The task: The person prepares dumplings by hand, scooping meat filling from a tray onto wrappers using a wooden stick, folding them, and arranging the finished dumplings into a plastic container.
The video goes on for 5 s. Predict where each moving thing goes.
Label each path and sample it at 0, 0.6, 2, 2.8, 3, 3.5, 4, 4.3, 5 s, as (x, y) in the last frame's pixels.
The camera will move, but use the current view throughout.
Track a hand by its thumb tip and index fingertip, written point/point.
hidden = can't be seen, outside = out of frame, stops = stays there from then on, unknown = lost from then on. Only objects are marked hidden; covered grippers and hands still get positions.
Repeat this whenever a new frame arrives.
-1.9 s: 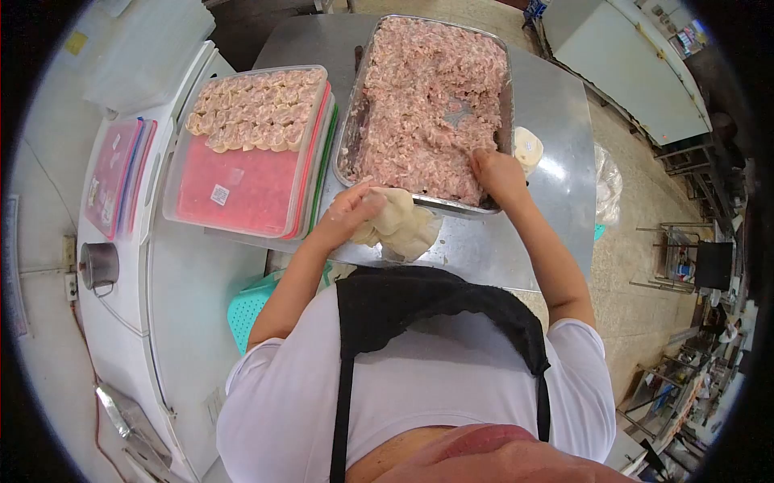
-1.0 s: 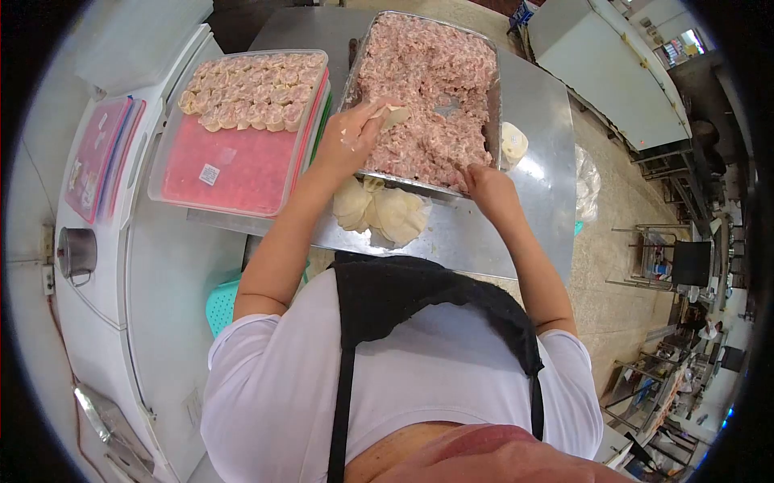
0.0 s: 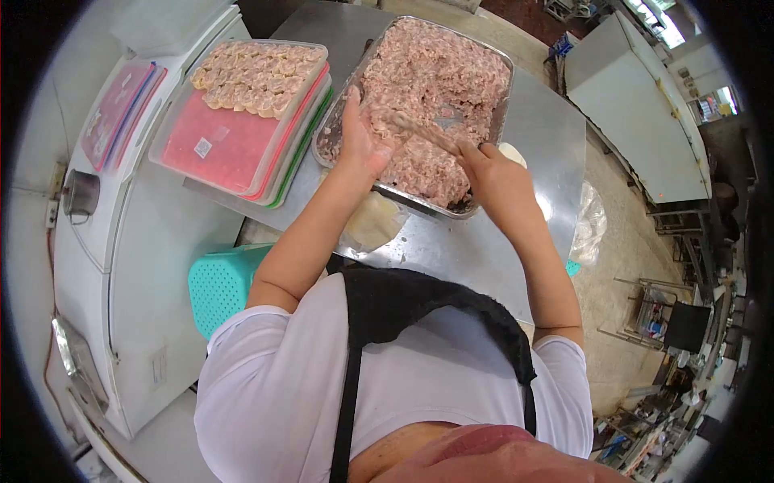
wooden stick: (426, 133) (446, 149) (257, 121) (334, 138) (401, 158) (439, 138) (503, 91) (454, 80) (438, 131)
dumpling wrapper: (385, 124) (413, 142) (240, 129) (193, 109) (190, 97) (202, 98) (214, 99) stops
left hand: (352, 86)/(394, 89) (441, 162)/(454, 131) (238, 154)/(245, 108) (188, 121)/(186, 98) (189, 106)/(184, 83) (203, 100)/(199, 69) (379, 128)/(374, 97) (367, 116)/(357, 91) (357, 118)/(354, 94)
right hand: (463, 163)/(465, 151) (481, 174)/(471, 162) (291, 151)/(296, 120) (347, 168)/(355, 156) (403, 201)/(404, 193) (460, 158)/(465, 175) (517, 94)/(524, 102) (474, 83)/(481, 88) (449, 134)/(461, 138)

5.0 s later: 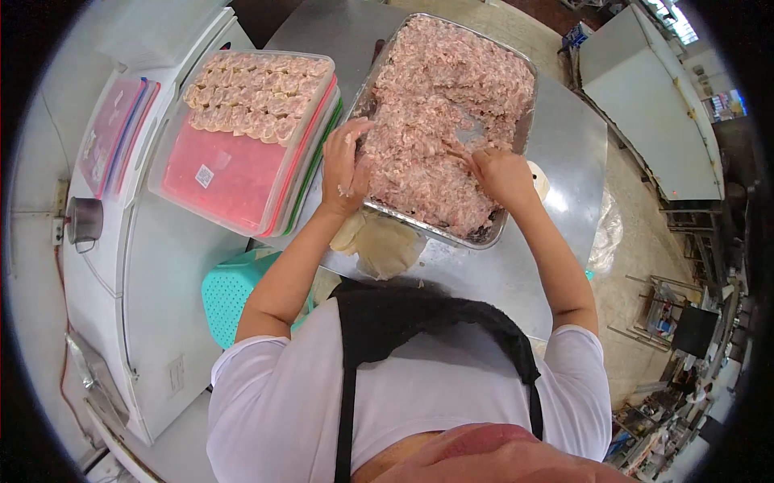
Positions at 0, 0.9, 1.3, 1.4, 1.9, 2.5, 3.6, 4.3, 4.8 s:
wooden stick: (460, 153) (448, 134) (485, 114) (454, 134) (457, 124) (447, 140) (471, 173) (448, 175) (499, 193)
dumpling wrapper: hidden hidden hidden hidden (338, 220) (360, 231) (381, 160) (402, 154) (438, 149)
left hand: (372, 152)/(367, 119) (387, 252)/(390, 236) (390, 256)/(391, 237) (388, 251)/(387, 237) (342, 226)/(337, 209) (356, 225)/(359, 221) (364, 136)/(385, 132) (363, 110)/(412, 116) (456, 163)/(458, 110)
right hand: (471, 158)/(484, 161) (454, 130)/(469, 137) (495, 116)/(504, 119) (466, 143)/(473, 145) (470, 131)/(481, 132) (455, 146)/(468, 149) (485, 189)/(480, 196) (481, 205)/(482, 187) (518, 205)/(509, 199)

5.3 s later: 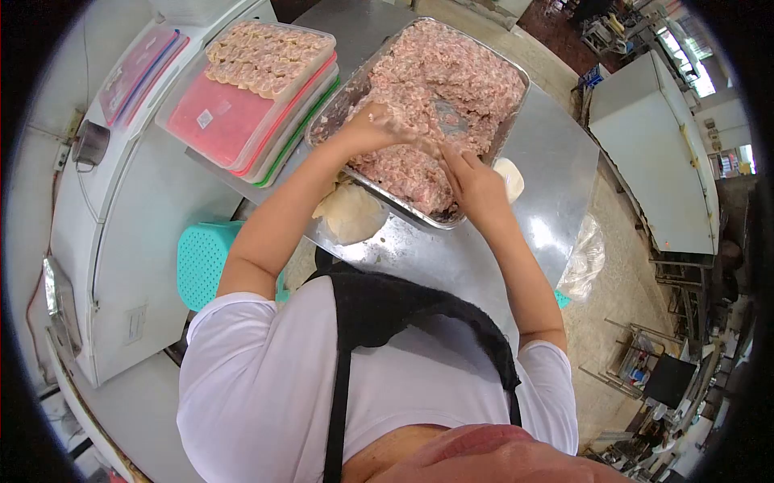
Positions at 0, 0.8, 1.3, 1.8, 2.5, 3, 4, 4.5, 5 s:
wooden stick: (421, 142) (426, 142) (380, 146) (332, 125) (375, 108) (345, 118) (382, 179) (393, 163) (350, 107)
dumpling wrapper: (385, 121) (394, 128) (357, 122) (267, 91) (347, 103) (299, 103) (201, 69) stops
left hand: (403, 133)/(393, 110) (411, 150)/(406, 117) (362, 153)/(382, 110) (274, 124)/(290, 64) (359, 128)/(365, 100) (309, 126)/(316, 81) (191, 67)/(198, 50) (211, 67)/(210, 51) (334, 161)/(372, 119)
right hand: (448, 165)/(445, 149) (458, 162)/(460, 146) (404, 177)/(412, 165) (340, 145)/(354, 146) (408, 142)/(419, 126) (377, 144)/(385, 128) (371, 213)/(379, 203) (383, 196)/(384, 193) (386, 133)/(395, 141)

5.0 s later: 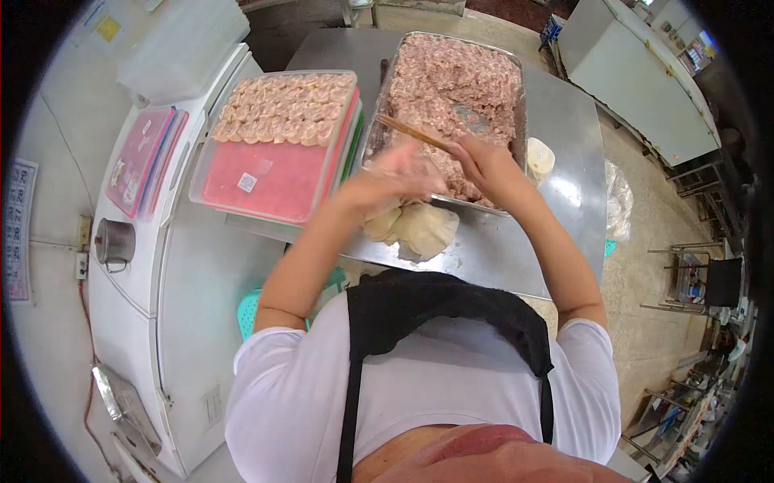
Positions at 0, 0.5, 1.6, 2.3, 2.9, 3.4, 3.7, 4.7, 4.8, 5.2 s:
wooden stick: (414, 132) (457, 104) (431, 123) (413, 170) (463, 119) (480, 160) (457, 159) (474, 153) (464, 151) (493, 142)
dumpling wrapper: hidden hidden (389, 213) (391, 206) (418, 138) (429, 212) (404, 190) (427, 135) (436, 129) (445, 124)
left hand: (430, 181)/(438, 137) (447, 238)/(447, 219) (390, 216)/(386, 201) (379, 192)/(378, 190) (405, 118)/(407, 103) (427, 203)/(446, 200) (409, 177)/(418, 173) (392, 106)/(429, 108) (396, 100)/(436, 103) (416, 95)/(442, 99)
right hand: (457, 146)/(462, 151) (472, 113)/(474, 115) (440, 122)/(450, 124) (427, 169)/(439, 173) (474, 124)/(462, 131) (491, 159)/(500, 161) (481, 167)/(491, 172) (497, 168)/(498, 161) (495, 169)/(495, 161) (517, 157)/(512, 148)

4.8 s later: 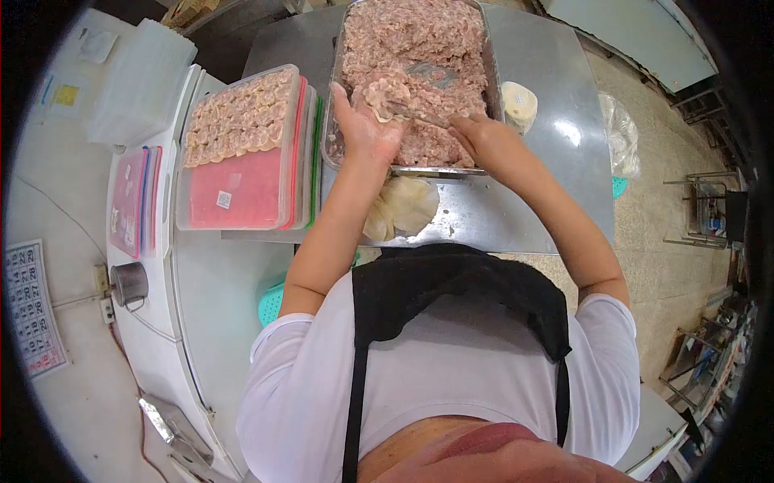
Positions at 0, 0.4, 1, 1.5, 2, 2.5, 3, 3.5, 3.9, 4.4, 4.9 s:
wooden stick: (421, 116) (447, 100) (447, 120) (472, 101) (392, 150) (267, 203) (447, 105) (448, 98) (467, 104) (435, 119) (342, 158)
dumpling wrapper: (386, 100) (392, 93) (406, 123) (399, 121) (360, 144) (259, 185) (256, 171) (356, 122) (408, 124) (403, 117) (319, 162)
left hand: (333, 83)/(381, 72) (349, 72)/(384, 67) (432, 130)/(425, 109) (428, 138)/(404, 96) (385, 163)/(380, 131) (280, 197)/(276, 171) (279, 186)/(270, 159) (380, 133)/(371, 108) (427, 140)/(413, 107) (427, 130)/(413, 97) (344, 178)/(333, 145)
right hand: (459, 128)/(459, 118) (478, 111)/(472, 101) (475, 125)/(465, 117) (499, 112)/(496, 106) (442, 149)/(437, 130) (298, 205)/(296, 175) (467, 100)/(488, 106) (472, 101)/(480, 120) (513, 103)/(507, 91) (483, 124)/(475, 106) (392, 171)/(387, 146)

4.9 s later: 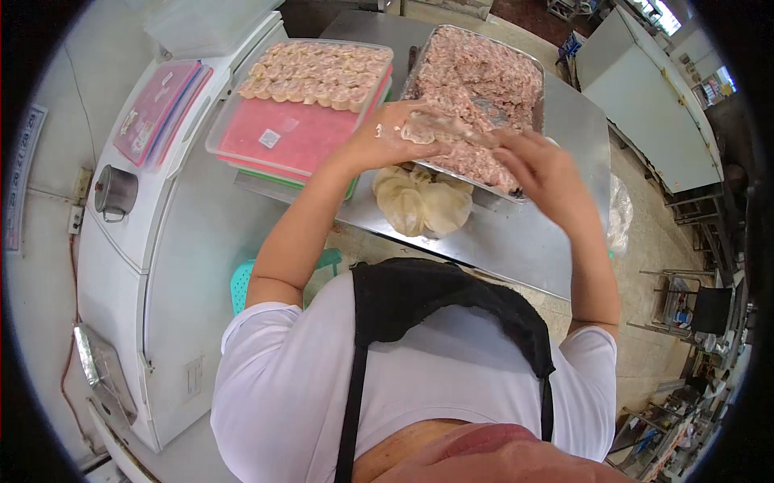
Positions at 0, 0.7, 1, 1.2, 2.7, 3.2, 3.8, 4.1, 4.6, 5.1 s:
wooden stick: (460, 129) (496, 180) (512, 184) (517, 179) (516, 158) (476, 209) (441, 142) (504, 130) (485, 164) (495, 152)
dumpling wrapper: (418, 129) (343, 114) (356, 104) (353, 108) (349, 114) stops
dumpling wrapper: hidden hidden hidden hidden (423, 179) (409, 181) (424, 177) (416, 178) (419, 151) (441, 175)
left hand: (441, 149)/(439, 121) (341, 123)/(340, 80) (353, 117)/(352, 71) (348, 121)/(352, 90) (459, 200)/(463, 192) (409, 178)/(403, 171) (419, 180)/(419, 175) (409, 168)/(412, 170) (413, 145)/(410, 145) (434, 176)/(432, 174)
right hand: (500, 153)/(498, 135) (501, 201)/(503, 192) (516, 204)/(515, 195) (520, 196)/(518, 188) (541, 176)/(537, 181) (485, 212)/(487, 205) (465, 171)/(459, 158) (517, 133)/(524, 138) (514, 165)/(524, 170) (516, 157)/(524, 164)

